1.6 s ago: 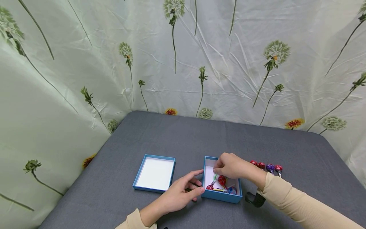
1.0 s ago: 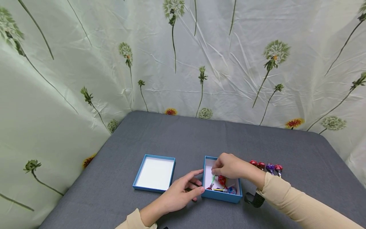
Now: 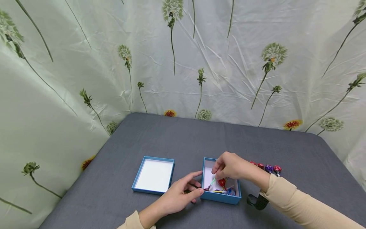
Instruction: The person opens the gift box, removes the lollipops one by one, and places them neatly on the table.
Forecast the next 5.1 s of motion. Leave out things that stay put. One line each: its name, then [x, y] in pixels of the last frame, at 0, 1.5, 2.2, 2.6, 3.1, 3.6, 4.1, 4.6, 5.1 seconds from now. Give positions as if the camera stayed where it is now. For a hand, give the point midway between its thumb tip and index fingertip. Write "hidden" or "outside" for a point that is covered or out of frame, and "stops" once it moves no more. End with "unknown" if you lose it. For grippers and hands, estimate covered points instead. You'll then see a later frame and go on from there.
dark red lollipop with green stick: [208, 188] [208, 186] [213, 174] [221, 167] [237, 161] [256, 157] [272, 158] [285, 163] [285, 167]
right hand: [214, 179] [218, 183] [227, 174] [237, 170] [254, 168] [274, 167] [290, 171] [302, 174] unknown

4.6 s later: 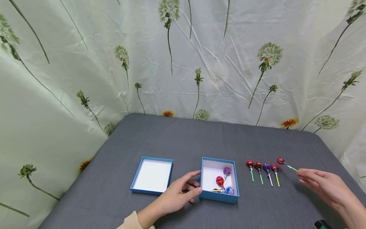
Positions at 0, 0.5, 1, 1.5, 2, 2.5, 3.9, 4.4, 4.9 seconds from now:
dark red lollipop with green stick: [282, 162] [282, 166] [283, 170] [283, 170] [283, 170] [283, 170] hidden hidden [282, 171]

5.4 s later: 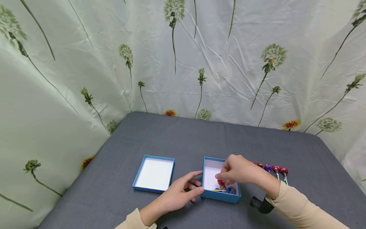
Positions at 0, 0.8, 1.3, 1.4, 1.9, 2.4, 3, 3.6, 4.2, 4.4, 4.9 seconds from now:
bright red lollipop with white stick: [221, 182] [216, 174] [209, 170] [208, 170] [209, 171] [208, 171] [210, 173] [212, 173] [215, 169] [216, 167] [225, 164]
right hand: [219, 183] [215, 182] [210, 179] [210, 178] [213, 182] [213, 182] [217, 180] [220, 181] [223, 179] [224, 178] [232, 176]

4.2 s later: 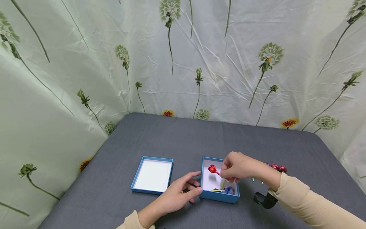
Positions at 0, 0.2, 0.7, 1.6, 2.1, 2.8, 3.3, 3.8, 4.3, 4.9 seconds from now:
bright red lollipop with white stick: [213, 169] [214, 167] [224, 164] [245, 168] [254, 177] [258, 187] [257, 190] stops
right hand: [221, 180] [223, 178] [230, 176] [251, 182] [260, 192] [262, 201] [261, 205] stops

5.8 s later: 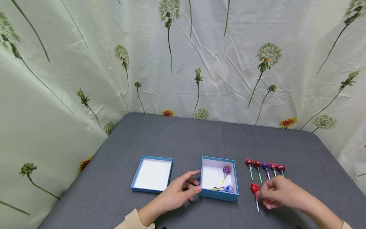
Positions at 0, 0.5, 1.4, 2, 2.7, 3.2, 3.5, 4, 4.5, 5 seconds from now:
purple lollipop with yellow stick: [226, 171] [226, 171] [226, 171] [226, 171] [223, 178] [220, 178] [218, 179] [218, 179] [219, 179] [221, 170]
right hand: [261, 199] [250, 180] [224, 172] [221, 173] [222, 177] [218, 175] [219, 174] [217, 174] [216, 175] [221, 174]

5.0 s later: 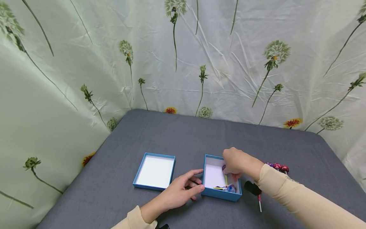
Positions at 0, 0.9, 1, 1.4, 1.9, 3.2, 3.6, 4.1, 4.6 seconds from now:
purple lollipop with yellow stick: [224, 169] [211, 173] [210, 174] [209, 175] [209, 174] [209, 177] stops
right hand: [224, 174] [212, 175] [210, 175] [208, 174] [218, 172] [218, 172] [217, 176] stops

